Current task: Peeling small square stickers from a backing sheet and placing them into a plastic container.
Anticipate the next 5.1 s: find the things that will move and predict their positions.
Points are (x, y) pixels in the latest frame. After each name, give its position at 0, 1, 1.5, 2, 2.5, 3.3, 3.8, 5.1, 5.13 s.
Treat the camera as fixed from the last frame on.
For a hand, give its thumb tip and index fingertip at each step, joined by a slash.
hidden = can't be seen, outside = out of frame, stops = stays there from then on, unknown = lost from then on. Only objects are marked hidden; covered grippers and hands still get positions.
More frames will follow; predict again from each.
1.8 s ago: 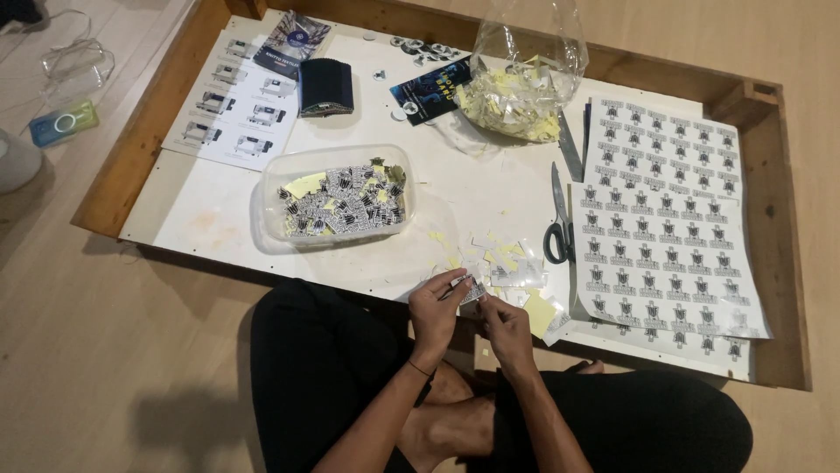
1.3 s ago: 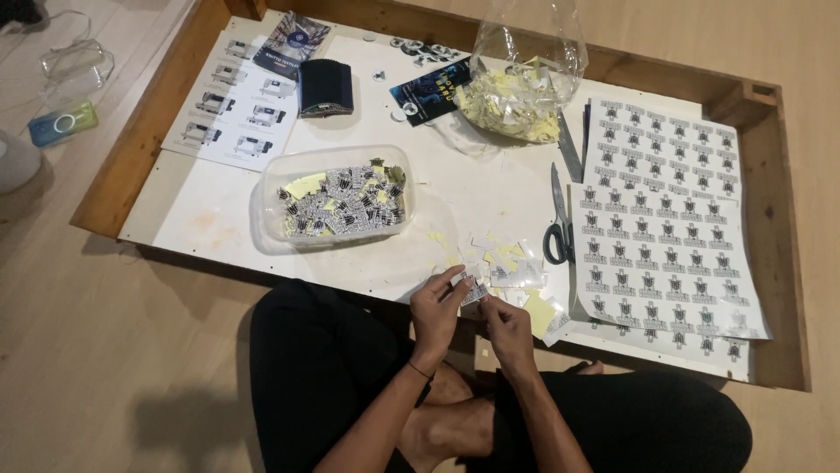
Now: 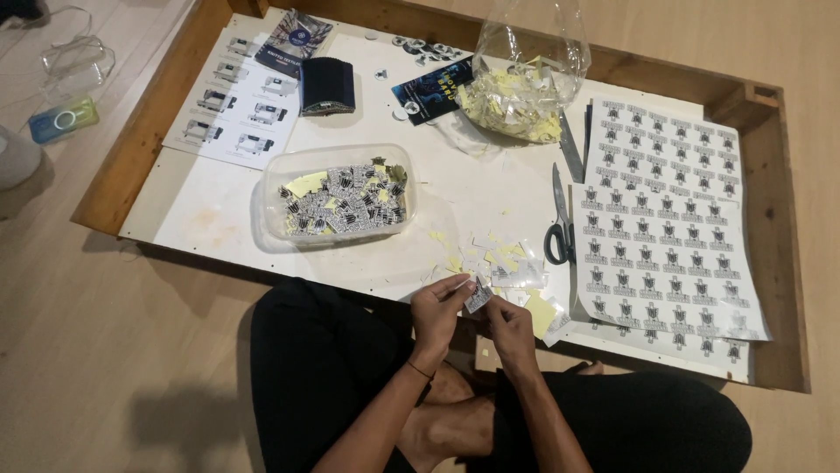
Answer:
small printed sticker: (478, 297) (472, 303) (467, 280) (464, 277) (464, 277) (477, 283) (461, 271) stops
small black snips: hidden (501, 292) (498, 291) (478, 296) (479, 296) (507, 290) (474, 297) stops
left hand: (477, 284)/(468, 274) (480, 295)/(472, 273) (472, 283)/(469, 278) (469, 277)/(468, 287) (470, 279)/(467, 283) (477, 291)/(473, 283) (461, 278)/(460, 274) stops
right hand: (486, 296)/(472, 307) (488, 295)/(482, 296) (511, 288)/(486, 289) (486, 298)/(471, 298) (488, 295)/(473, 313) (491, 293)/(488, 294) (482, 298)/(466, 309) stops

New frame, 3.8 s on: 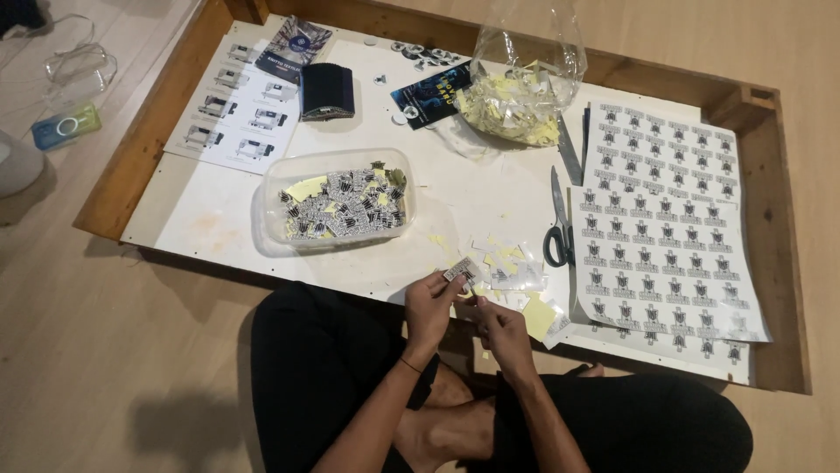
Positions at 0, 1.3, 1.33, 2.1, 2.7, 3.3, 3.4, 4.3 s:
small black snips: (474, 298) (473, 297) (473, 297) (474, 295) (475, 296) (476, 297) (488, 294) (493, 294)
right hand: (481, 299)/(466, 310) (479, 297)/(464, 314) (479, 296)/(463, 313) (482, 297)/(468, 307) (484, 298)/(470, 307) (481, 296)/(470, 311) (496, 297)/(480, 307) (502, 292)/(480, 308)

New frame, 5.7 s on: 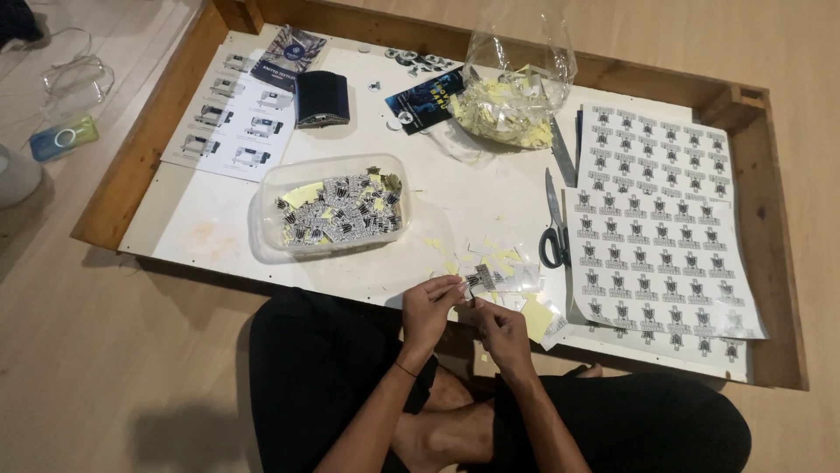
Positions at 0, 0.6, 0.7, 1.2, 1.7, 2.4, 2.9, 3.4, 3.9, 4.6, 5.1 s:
small printed sticker: (479, 279) (472, 282) (469, 280) (465, 277) (464, 276) (465, 276) (463, 276) (464, 279) stops
left hand: (464, 288)/(459, 280) (465, 293)/(467, 281) (463, 289)/(465, 278) (461, 286)/(462, 276) (460, 288)/(458, 278) (463, 290)/(460, 279) (462, 290)/(460, 279) (465, 290)/(457, 266) (459, 283)/(455, 270) (465, 287)/(458, 276) (468, 287)/(454, 264)

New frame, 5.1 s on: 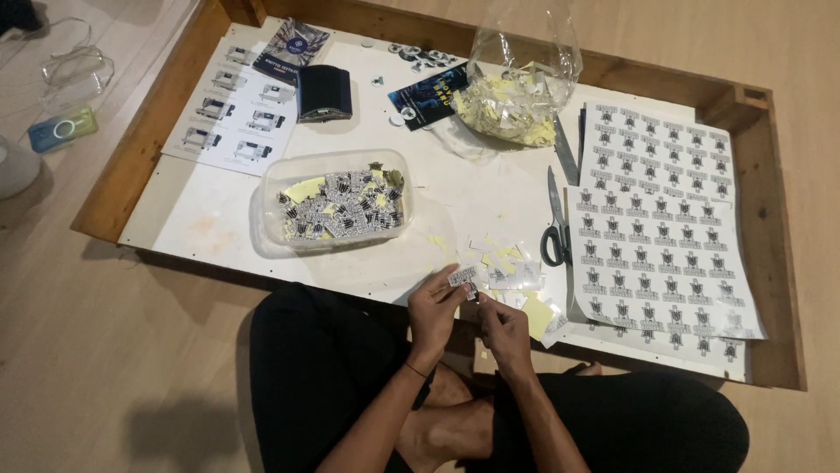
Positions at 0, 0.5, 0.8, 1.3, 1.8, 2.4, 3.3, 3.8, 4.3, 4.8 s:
left hand: (470, 285)/(456, 262) (473, 288)/(459, 267) (472, 288)/(459, 268) (465, 285)/(455, 272) (469, 286)/(459, 273) (469, 285)/(460, 272) (463, 284)/(455, 276) (459, 276)/(448, 274) (461, 278)/(449, 274) (452, 274)/(447, 273)
right hand: (485, 298)/(473, 319) (485, 297)/(477, 322) (484, 296)/(479, 326) (482, 296)/(476, 328) (483, 296)/(475, 323) (485, 296)/(471, 315) (480, 299)/(473, 300) (476, 302)/(463, 297) stops

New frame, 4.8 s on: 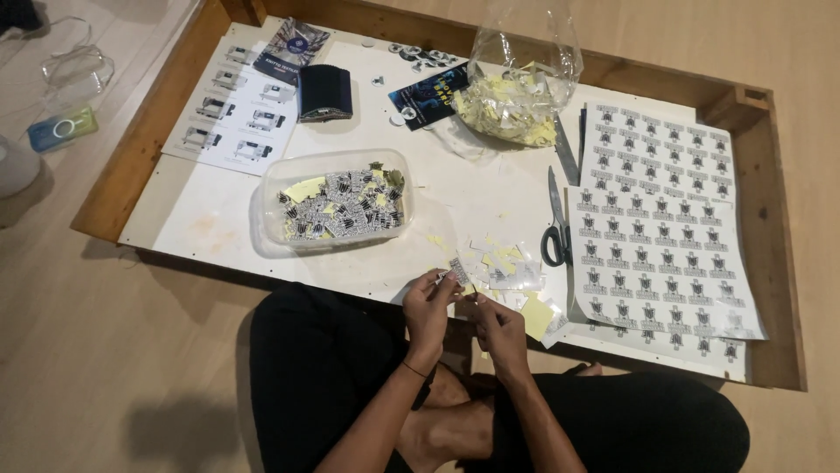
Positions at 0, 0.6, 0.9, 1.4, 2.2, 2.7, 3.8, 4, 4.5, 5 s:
small printed sticker: (455, 275) (471, 295) (469, 293) (471, 295) (472, 295) (474, 295) (465, 298) (470, 299) (461, 289) (464, 292)
small black snips: (474, 296) (484, 291) (479, 292) (481, 290) (481, 290) (482, 289) (500, 295) (501, 292) (484, 292) (483, 292)
left hand: (452, 273)/(447, 273) (468, 289)/(470, 277) (464, 282)/(461, 273) (468, 284)/(465, 274) (472, 286)/(469, 277) (472, 288)/(469, 279) (478, 292)/(475, 288) (478, 291)/(474, 286) (474, 289)/(466, 273) (479, 291)/(469, 276)
right hand: (482, 299)/(466, 300) (492, 294)/(474, 304) (489, 296)/(469, 309) (490, 294)/(470, 300) (490, 292)/(475, 314) (490, 293)/(475, 305) (486, 295)/(481, 293) (486, 295)/(483, 292) (495, 291)/(476, 302) (491, 285)/(482, 321)

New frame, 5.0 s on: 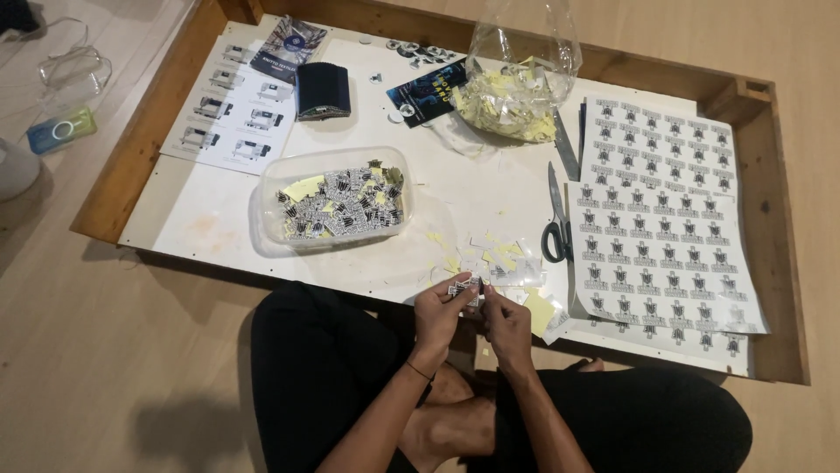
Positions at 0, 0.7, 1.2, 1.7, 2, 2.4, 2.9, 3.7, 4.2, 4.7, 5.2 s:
small printed sticker: (463, 290) (472, 278) (463, 273) (462, 274) (462, 274) (462, 273) (472, 293) (476, 293) (478, 295) (464, 295) (454, 279)
small black snips: (482, 290) (495, 295) (478, 292) (475, 294) (476, 294) (476, 293) (505, 297) (486, 300) (486, 300) (495, 297) (478, 289)
left hand: (477, 289)/(468, 275) (477, 286)/(465, 271) (464, 281)/(457, 269) (462, 282)/(457, 271) (460, 281)/(454, 271) (462, 281)/(454, 271) (474, 287)/(471, 282) (470, 285)/(467, 280) (471, 285)/(469, 279) (469, 286)/(472, 275) (464, 281)/(462, 274)
right hand: (490, 284)/(481, 319) (479, 292)/(478, 289) (488, 290)/(470, 303) (484, 291)/(470, 305) (483, 291)/(470, 307) (483, 291)/(470, 304) (484, 293)/(486, 294) (488, 288)/(479, 315) (492, 291)/(481, 310) (473, 297)/(475, 294) (489, 290)/(469, 296)

